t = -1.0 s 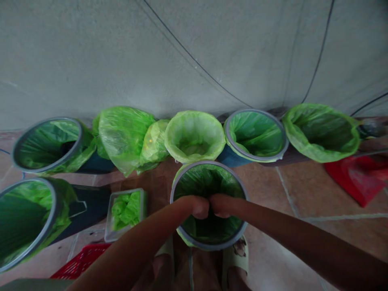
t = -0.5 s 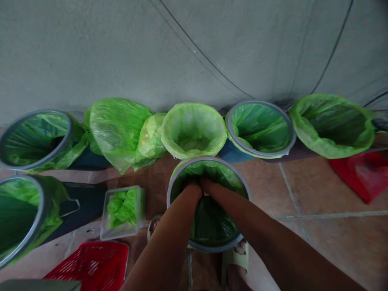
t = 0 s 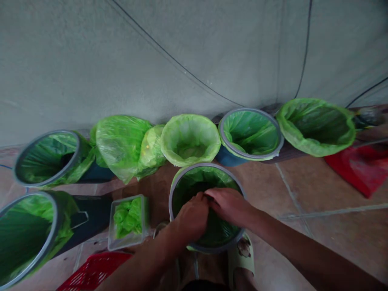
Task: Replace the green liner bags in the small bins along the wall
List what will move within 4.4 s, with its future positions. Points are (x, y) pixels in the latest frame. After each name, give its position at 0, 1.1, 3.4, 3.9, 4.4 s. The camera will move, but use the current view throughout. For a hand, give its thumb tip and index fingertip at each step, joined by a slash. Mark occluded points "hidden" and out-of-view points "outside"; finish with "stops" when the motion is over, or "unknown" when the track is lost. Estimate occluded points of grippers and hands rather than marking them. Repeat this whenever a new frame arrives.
dark bin with grey rim and green liner: (208, 208) (209, 212) (217, 212) (219, 214) (211, 217)
left hand: (203, 209)/(208, 198) (170, 202)/(174, 211) (178, 189)/(181, 192) (180, 208)/(179, 198) (175, 201)/(173, 196)
right hand: (214, 196)/(208, 188) (242, 187)/(237, 190) (247, 186)/(246, 185) (255, 199)/(248, 187) (241, 192)/(239, 189)

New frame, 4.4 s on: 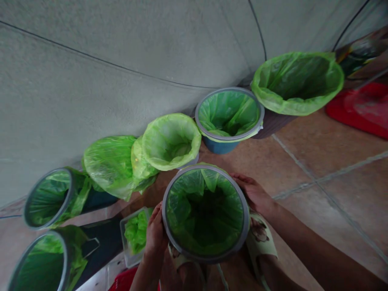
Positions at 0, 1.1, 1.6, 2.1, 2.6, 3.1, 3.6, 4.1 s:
dark bin with grey rim and green liner: (206, 213) (208, 210) (210, 208) (210, 210) (210, 210) (215, 212) (211, 211) (212, 211)
left hand: (166, 208)/(167, 203) (158, 208)/(168, 204) (167, 201)/(172, 203) (168, 196)/(174, 203) (189, 174)/(189, 164) (196, 171)/(200, 167) (209, 171)/(207, 165) (204, 169)/(207, 166)

